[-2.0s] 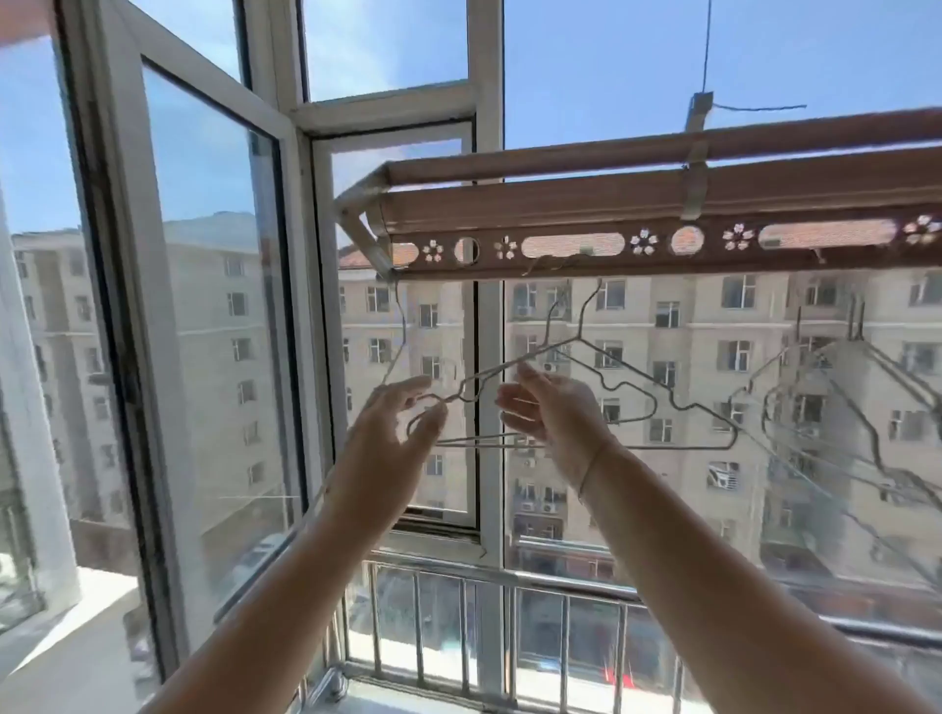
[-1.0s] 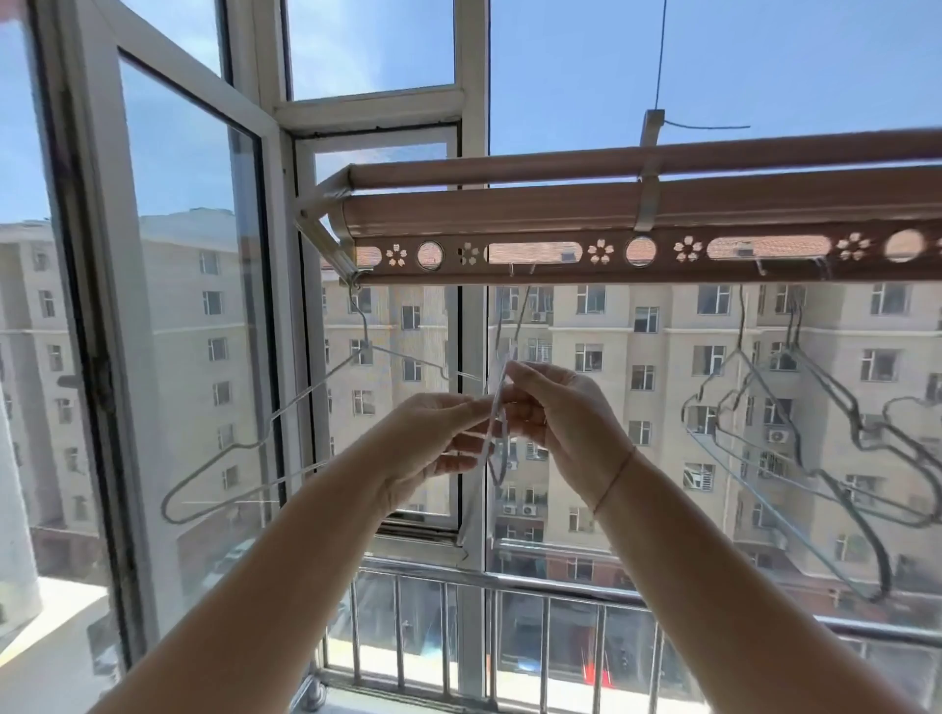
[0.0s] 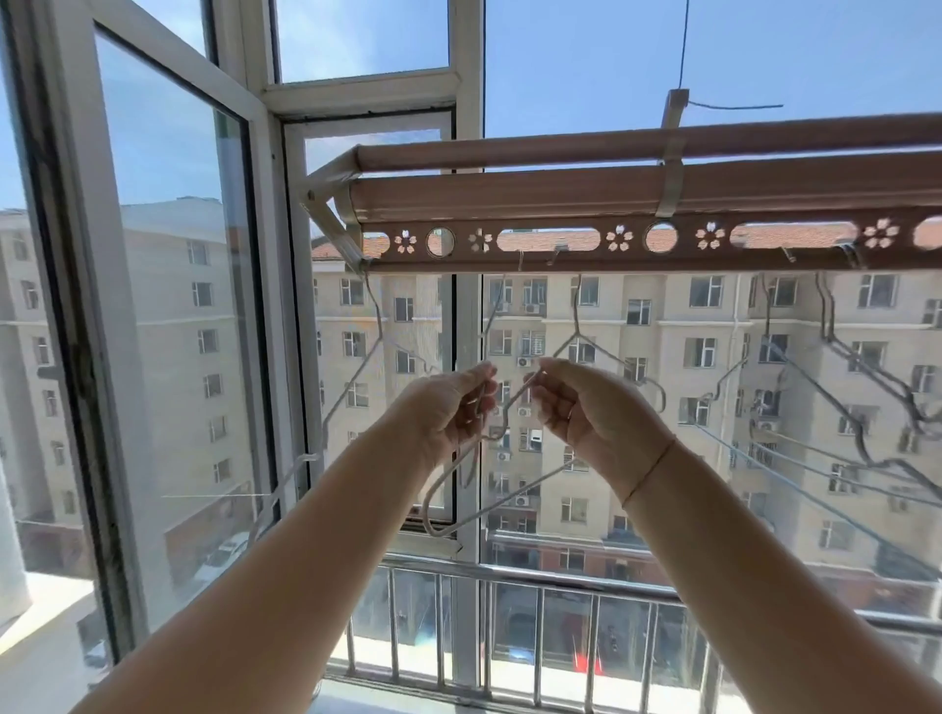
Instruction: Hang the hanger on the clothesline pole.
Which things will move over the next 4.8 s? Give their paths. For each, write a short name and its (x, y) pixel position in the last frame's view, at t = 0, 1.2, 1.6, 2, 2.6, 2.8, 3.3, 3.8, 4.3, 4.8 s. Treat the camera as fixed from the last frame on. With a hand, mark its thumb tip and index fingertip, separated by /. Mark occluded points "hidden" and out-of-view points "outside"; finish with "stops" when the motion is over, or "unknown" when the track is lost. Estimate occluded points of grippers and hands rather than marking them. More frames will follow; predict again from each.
pale pink wire hanger: (552, 420) (573, 396) (566, 426) (565, 484) (571, 596) (576, 623) (611, 605) (639, 481) (623, 417) (608, 429)
grey wire hanger: (471, 420) (461, 401) (492, 406) stops
left hand: (495, 373)/(498, 382) (473, 305)/(482, 305) (600, 453)/(581, 435) (571, 500)/(578, 496) (463, 598)/(495, 595) (446, 609)/(475, 608) (568, 589)/(565, 575) (645, 514)/(660, 514) (632, 436)/(643, 441) (547, 500)/(566, 514)
right hand: (534, 366)/(533, 373) (559, 327)/(545, 334) (554, 364)/(544, 366) (559, 423)/(554, 416) (604, 533)/(601, 521) (601, 559)/(593, 571) (597, 544)/(582, 542) (616, 400)/(602, 394) (590, 333)/(582, 331) (593, 343)/(582, 352)

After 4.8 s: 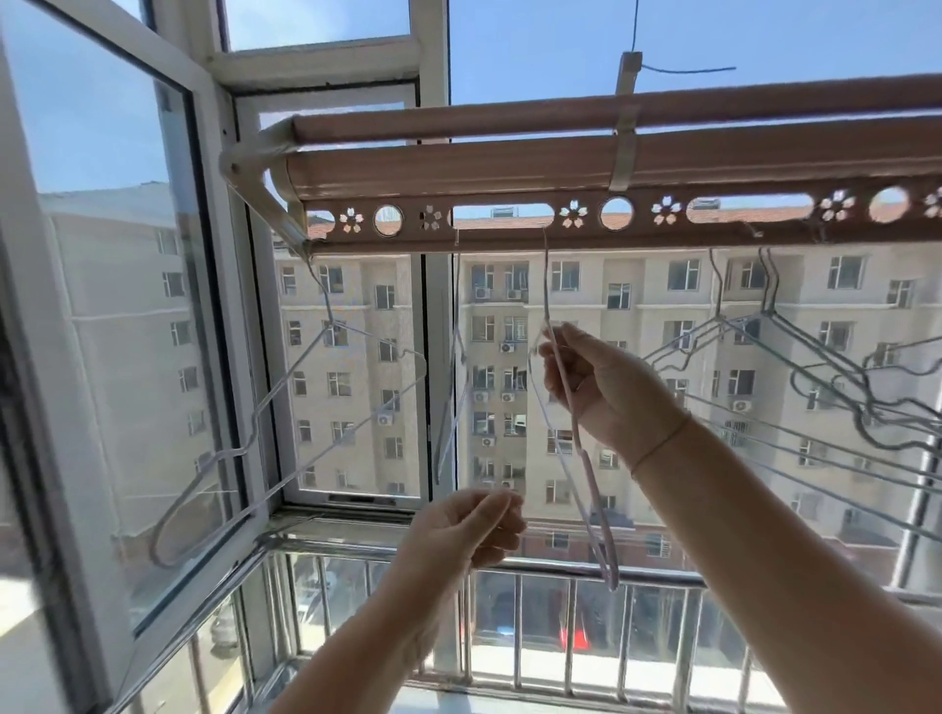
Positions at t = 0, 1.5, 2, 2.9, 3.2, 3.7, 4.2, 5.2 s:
grey wire hanger: (453, 390) (463, 387) (438, 530) outside outside (440, 523) (459, 391) (451, 391)
left hand: (505, 497)/(525, 510) (487, 341)/(496, 355) (433, 505)/(449, 505) (395, 634)/(408, 632) (418, 615)/(415, 580) (458, 552)/(466, 536) (458, 404)/(482, 389) (384, 425)/(436, 437)
right hand: (555, 327)/(543, 336) (452, 394)/(447, 399) (480, 517)/(477, 529) (463, 635)/(460, 653) (455, 638)/(449, 646) (448, 445)/(438, 444) (467, 318)/(452, 313) (473, 383)/(468, 358)

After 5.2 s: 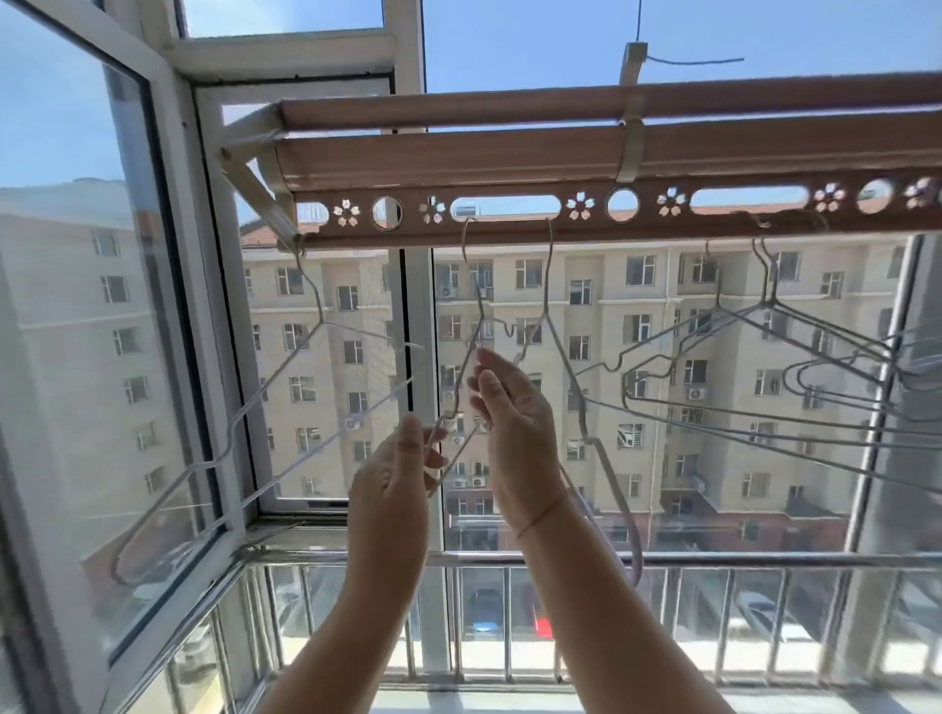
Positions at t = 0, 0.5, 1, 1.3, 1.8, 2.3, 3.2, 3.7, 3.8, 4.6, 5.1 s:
grey wire hanger: (471, 383) (500, 393) stops
blue-grey wire hanger: (736, 390) (736, 390) (736, 390) (736, 390) (789, 402) (750, 426) (738, 377) (687, 514) (676, 564) (811, 675) (937, 557)
left hand: (404, 420)/(452, 430) (431, 501)/(490, 518) (710, 479)/(744, 491) (774, 365)/(798, 385) (773, 335)/(787, 348) (740, 352)/(744, 354) (689, 313)/(706, 316) (646, 460)/(660, 455) (633, 507)/(651, 500) (645, 533)/(619, 518) (749, 424)/(723, 400)
right hand: (482, 376)/(474, 352) (522, 502)/(508, 485) (797, 504)/(753, 514) (834, 451)/(788, 471) (807, 447)/(770, 452) (771, 452)/(735, 465) (716, 413)/(733, 416) (689, 514)/(680, 522) (698, 525)/(683, 528) (759, 598)/(725, 608) (744, 438)/(749, 438)

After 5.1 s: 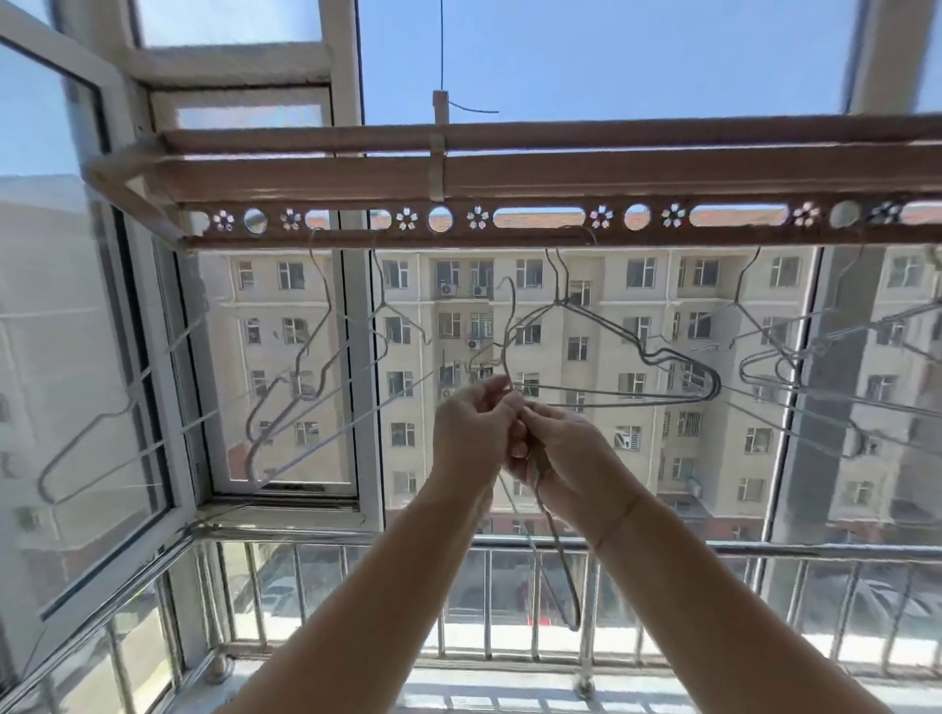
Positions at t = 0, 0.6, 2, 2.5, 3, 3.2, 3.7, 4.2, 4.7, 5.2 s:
blue-grey wire hanger: (530, 486) (528, 426) (495, 381) stops
grey wire hanger: (581, 361) (581, 361) (581, 361) (581, 361) (581, 361) (581, 361) (571, 363) (553, 355) (536, 443) (509, 537)
left hand: (516, 401)/(510, 382) (522, 352)/(523, 330) (524, 469)/(551, 481) (557, 403)/(579, 423) (546, 402)/(551, 417) (545, 359)/(561, 383) (575, 339)/(583, 355) (559, 313)/(570, 329) (540, 418)/(554, 435) (497, 530)/(518, 544)
right hand: (511, 411)/(498, 409) (513, 362)/(496, 357) (560, 438)/(542, 423) (578, 403)/(578, 413) (570, 402)/(570, 417) (568, 402)/(565, 412) (591, 411)/(585, 400) (577, 404)/(565, 409) (571, 445)/(564, 450) (561, 504)/(552, 479)

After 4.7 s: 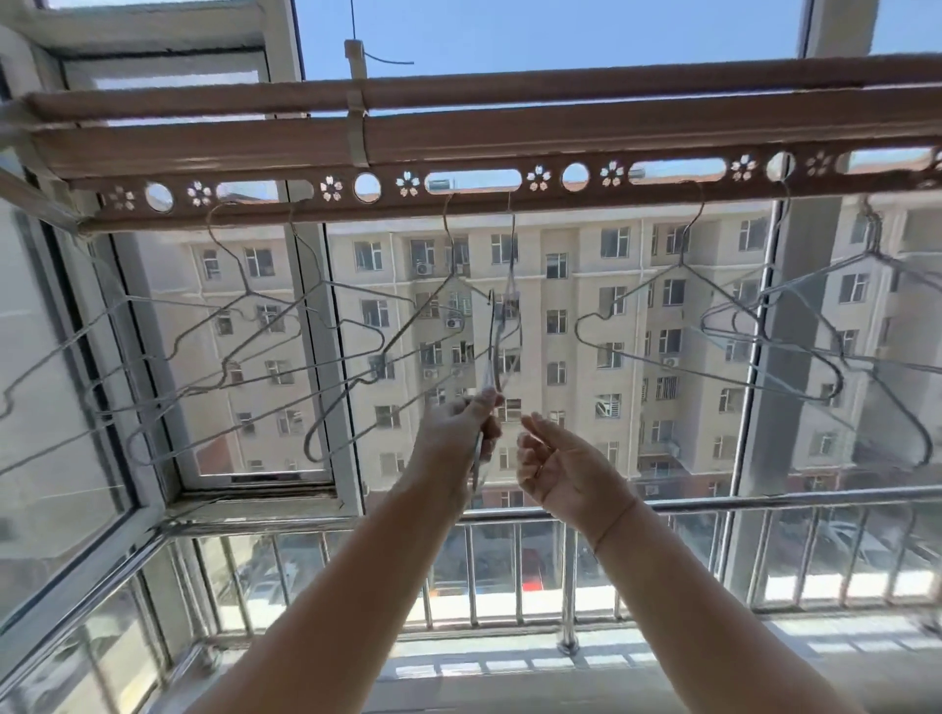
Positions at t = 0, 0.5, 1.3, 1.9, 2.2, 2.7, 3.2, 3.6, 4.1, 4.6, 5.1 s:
grey wire hanger: (486, 420) (453, 529) (477, 498) (507, 560) (514, 601) (544, 573) (534, 597) (513, 485) (459, 344) (482, 332) (464, 289)
left hand: (492, 394)/(508, 410) (452, 510)/(475, 522) (433, 437)/(478, 468) (445, 486)/(448, 483) (520, 506)/(524, 521) (488, 440)/(478, 428) (447, 390)/(470, 389) (472, 364)/(517, 383) (436, 361)/(472, 360) (496, 385)/(530, 381) (492, 323)/(516, 310)
right hand: (526, 419)/(520, 424) (521, 478)/(513, 454) (528, 447)/(528, 454) (556, 523)/(557, 529) (521, 558)/(512, 543) (523, 547)/(506, 545) (523, 567)/(505, 567) (503, 492)/(486, 488) (471, 385)/(450, 373) (498, 379)/(493, 332) (489, 314)/(473, 281)

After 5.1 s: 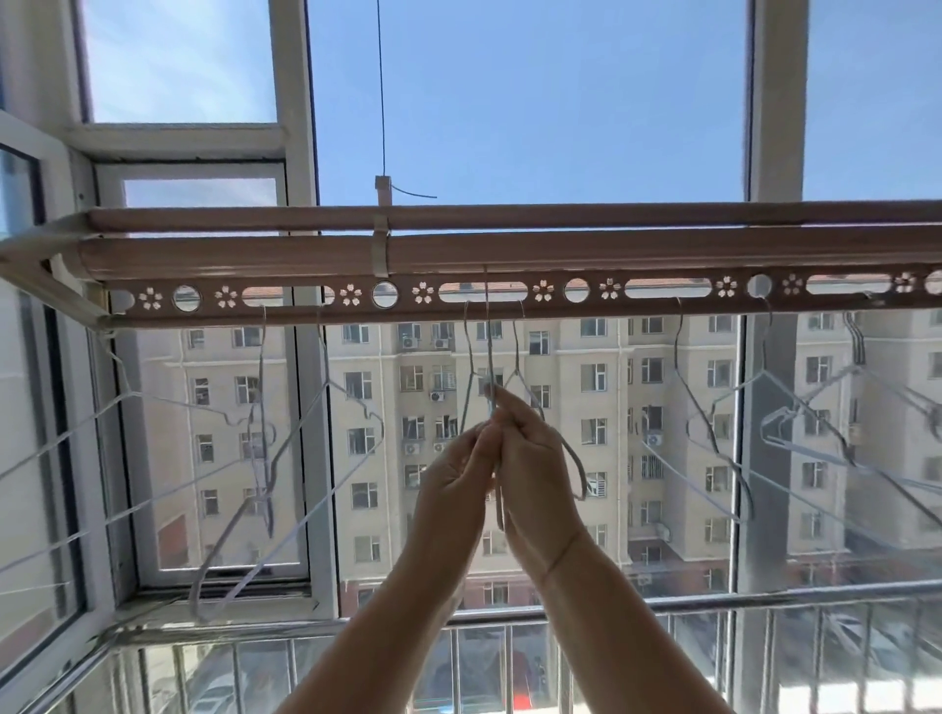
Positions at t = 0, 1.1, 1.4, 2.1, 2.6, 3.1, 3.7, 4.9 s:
grey wire hanger: (496, 434) (516, 438) (509, 447) (525, 461) (525, 470) stops
grey wire hanger: (537, 427) (537, 427) (537, 427) (537, 427) (537, 427) (552, 450) (535, 431) (573, 608)
left hand: (497, 430)/(519, 415) (472, 461)/(466, 449) (485, 455)/(483, 441) (520, 446)/(511, 431) (528, 451)/(507, 428) (539, 439)/(533, 415) (539, 436)/(541, 417) (561, 601)/(566, 586)
right hand: (492, 417)/(477, 385) (519, 413)/(501, 396) (513, 424)/(492, 412) (533, 499)/(513, 465) (571, 495)/(533, 502) (536, 460)/(535, 457) (519, 416)/(520, 415) (547, 602)/(537, 605)

